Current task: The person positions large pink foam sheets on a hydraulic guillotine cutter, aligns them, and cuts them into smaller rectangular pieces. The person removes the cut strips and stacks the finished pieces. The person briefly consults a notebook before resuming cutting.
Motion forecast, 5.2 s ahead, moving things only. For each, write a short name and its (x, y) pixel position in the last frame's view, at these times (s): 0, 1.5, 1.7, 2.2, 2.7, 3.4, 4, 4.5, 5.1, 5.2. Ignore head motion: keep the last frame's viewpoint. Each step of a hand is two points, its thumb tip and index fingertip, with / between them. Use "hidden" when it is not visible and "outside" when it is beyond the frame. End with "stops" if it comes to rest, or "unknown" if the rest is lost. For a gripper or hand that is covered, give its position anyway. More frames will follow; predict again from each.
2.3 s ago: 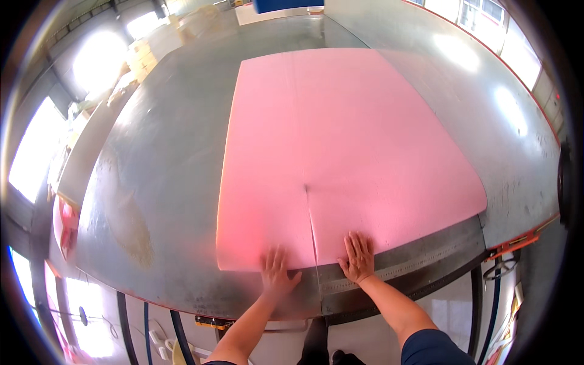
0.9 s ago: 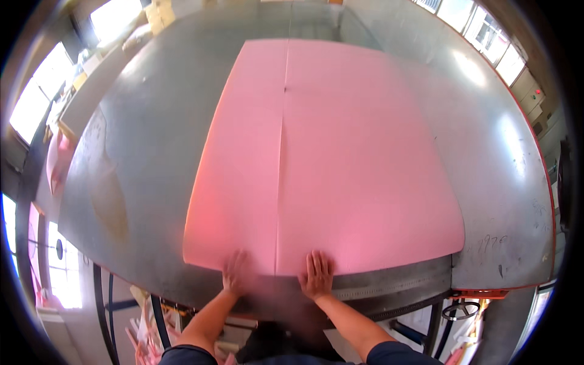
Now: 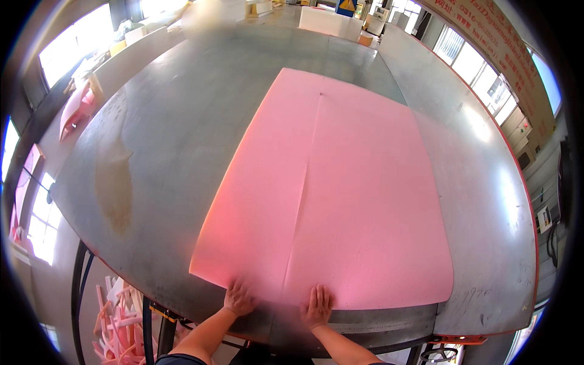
wide pink foam sheet: (374, 196) (326, 39) stops
narrow pink foam strip: (265, 173) (245, 157) (141, 191) (179, 40) (100, 69) (61, 257) hidden hidden hidden hidden
sliding metal cutter table: (292, 146) (238, 22) stops
left hand: (258, 298)/(256, 281) (217, 184)/(216, 183) (103, 279)/(103, 251) (162, 46)/(155, 54) (127, 97)/(113, 118) (216, 253)/(233, 282) outside unknown
right hand: (301, 305)/(315, 289) (310, 228)/(316, 225) (264, 165)/(249, 179) (198, 9)/(193, 17) (123, 22)/(120, 30) (19, 214)/(21, 221) unknown

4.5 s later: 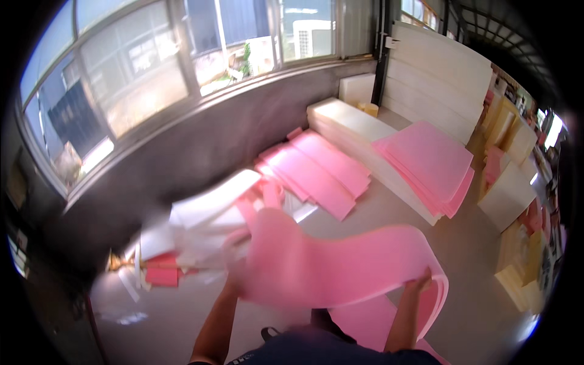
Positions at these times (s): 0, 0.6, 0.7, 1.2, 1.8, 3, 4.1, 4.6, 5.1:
narrow pink foam strip: (347, 265) (344, 138) (337, 121) (333, 177) stops
left hand: (255, 275)/(252, 265) (281, 112)/(280, 105) (276, 97)/(275, 89) (270, 160)/(263, 157) (301, 267)/(295, 276) (394, 303)/(387, 301) (551, 200)/(549, 204) (537, 252)/(536, 253) unknown
right hand: (427, 270)/(424, 266) (411, 192)/(413, 190) (400, 176)/(403, 174) (333, 172)/(333, 175) (308, 199)/(309, 198) (317, 356)/(315, 359) (447, 309)/(444, 310) (509, 303)/(508, 303) (506, 339)/(506, 338)

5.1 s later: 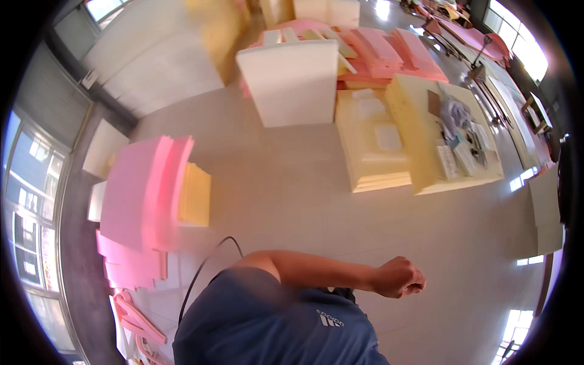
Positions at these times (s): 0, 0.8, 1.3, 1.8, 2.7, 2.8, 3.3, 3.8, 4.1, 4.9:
left hand: (416, 291)/(417, 289) (487, 169)/(487, 168) (495, 147)/(495, 144) (470, 135)/(465, 134) (461, 129)/(461, 131) stops
right hand: (370, 329)/(367, 329) (465, 244)/(463, 245) (498, 218)/(496, 219) (498, 167)/(497, 169) (466, 114)/(468, 115) stops

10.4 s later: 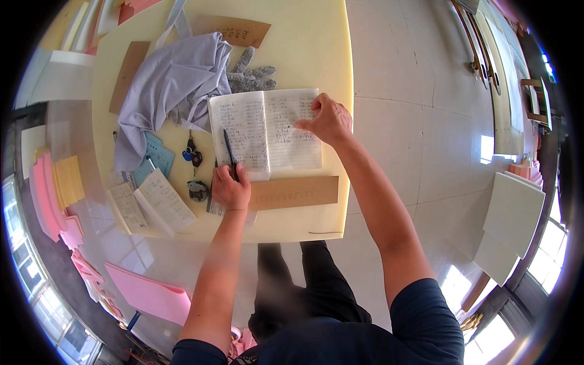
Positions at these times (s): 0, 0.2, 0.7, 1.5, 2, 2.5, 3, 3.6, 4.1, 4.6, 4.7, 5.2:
dark pen: (229, 153) (229, 153) (230, 152) (205, 146) (209, 156) (209, 156) (209, 156) hidden hidden hidden hidden hidden
left hand: (240, 165)/(230, 172) (240, 164)/(230, 171) (239, 165)/(229, 171) (211, 168)/(201, 173) (229, 267)/(223, 268) (280, 313)/(275, 310) (233, 323)/(232, 322) (185, 330)/(185, 330) (194, 341)/(198, 340) (161, 341)/(163, 341) (147, 341)/(150, 339) (184, 352)/(186, 350)
right hand: (299, 128)/(317, 111) (299, 127)/(317, 110) (300, 127)/(318, 110) (331, 153)/(343, 144) (323, 274)/(330, 264) (348, 251)/(354, 239) (277, 292)/(279, 280) (207, 275)/(214, 267) (117, 267)/(119, 264) (141, 286)/(142, 281) (136, 282)/(138, 282) (119, 313)/(118, 311)

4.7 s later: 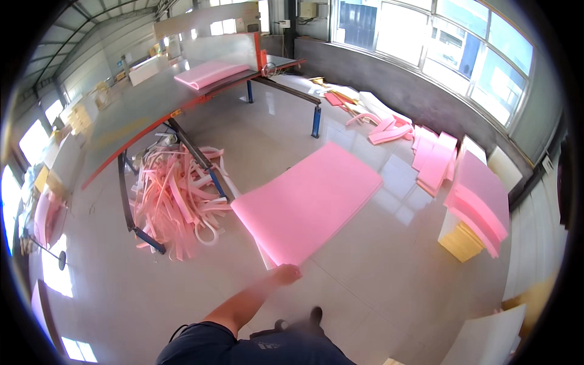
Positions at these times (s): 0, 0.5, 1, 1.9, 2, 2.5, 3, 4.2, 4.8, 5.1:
wide pink foam sheet: (210, 74) (210, 74) (210, 74) (210, 74) (210, 74) (210, 74) (210, 74) (188, 74) (175, 83) (175, 83)
left hand: (298, 275)/(294, 273) (237, 275)/(236, 278) (195, 249)/(191, 250) (200, 139)/(198, 139) (207, 132)/(205, 133) (208, 128)/(208, 127) (219, 95)/(217, 96) (162, 77)/(162, 80) (166, 100)/(165, 102) (202, 62)/(201, 63)
right hand: (349, 353)/(348, 357) (351, 253)/(353, 256) (282, 200)/(285, 202) (258, 132)/(260, 132) (259, 123)/(262, 124) (257, 101)/(259, 103) (274, 98)/(275, 99) (248, 73)/(250, 75) (247, 77)/(249, 79) (273, 68)/(276, 69)

